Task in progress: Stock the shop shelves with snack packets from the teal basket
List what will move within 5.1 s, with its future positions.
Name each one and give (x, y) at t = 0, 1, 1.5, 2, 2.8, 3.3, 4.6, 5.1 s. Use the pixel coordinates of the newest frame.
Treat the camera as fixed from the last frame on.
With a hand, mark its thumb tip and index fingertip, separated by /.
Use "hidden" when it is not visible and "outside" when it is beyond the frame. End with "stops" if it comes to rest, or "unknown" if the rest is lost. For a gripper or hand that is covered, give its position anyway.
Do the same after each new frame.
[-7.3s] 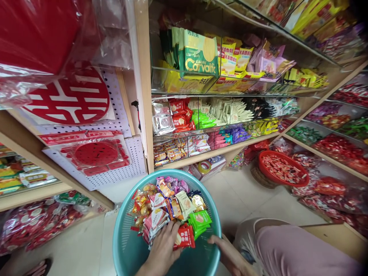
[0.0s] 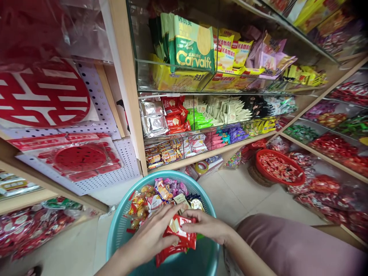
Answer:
small red snack packet: (179, 227) (205, 208) (203, 209) (201, 211) (198, 213) (194, 216) outside hidden
left hand: (174, 238)/(183, 203) (176, 240)/(177, 221) (179, 242)/(179, 223) (177, 245)/(181, 222) (177, 239)/(181, 222) (173, 222)/(174, 203) outside/(174, 269) unknown
right hand: (183, 228)/(180, 226) (211, 195)/(203, 202) (210, 199)/(201, 208) (208, 201)/(200, 207) (204, 202)/(196, 208) (199, 204)/(191, 207) (203, 207)/(199, 211) (196, 209)/(192, 210)

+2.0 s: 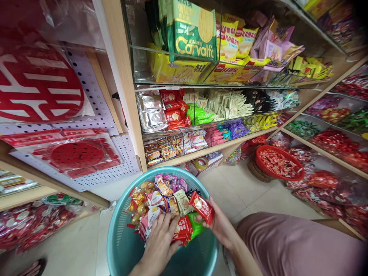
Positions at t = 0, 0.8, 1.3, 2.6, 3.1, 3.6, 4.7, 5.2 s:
small red snack packet: (201, 207) (198, 209) (194, 212) (173, 270) hidden hidden (181, 257) (180, 258)
left hand: (176, 240)/(180, 218) (177, 235)/(181, 218) (173, 218)/(174, 199) outside/(174, 263) unknown
right hand: (208, 197)/(199, 203) (204, 199)/(196, 204) (199, 200)/(191, 203) (203, 203)/(199, 207) (196, 205)/(192, 206) (192, 211)/(189, 210) (180, 243)/(172, 217) (181, 237)/(171, 213)

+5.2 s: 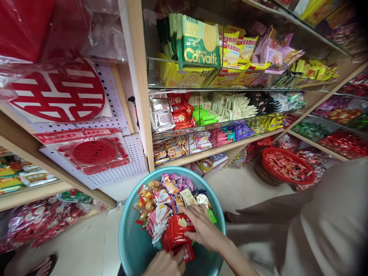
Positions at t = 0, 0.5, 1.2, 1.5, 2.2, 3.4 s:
small red snack packet: (187, 253) (185, 258) (181, 266) (179, 267) (176, 266) (184, 264)
right hand: (188, 232)/(178, 209) (188, 229)/(181, 203) (189, 275)/(176, 249) (187, 275)/(176, 255) (188, 269)/(174, 249) (207, 249)/(198, 237)

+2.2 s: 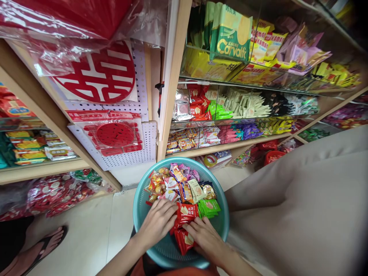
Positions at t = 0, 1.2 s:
small red snack packet: (185, 240) (194, 238)
left hand: (175, 216)/(180, 210) (183, 217)/(186, 208)
right hand: (193, 244)/(181, 227) (213, 228)/(206, 218)

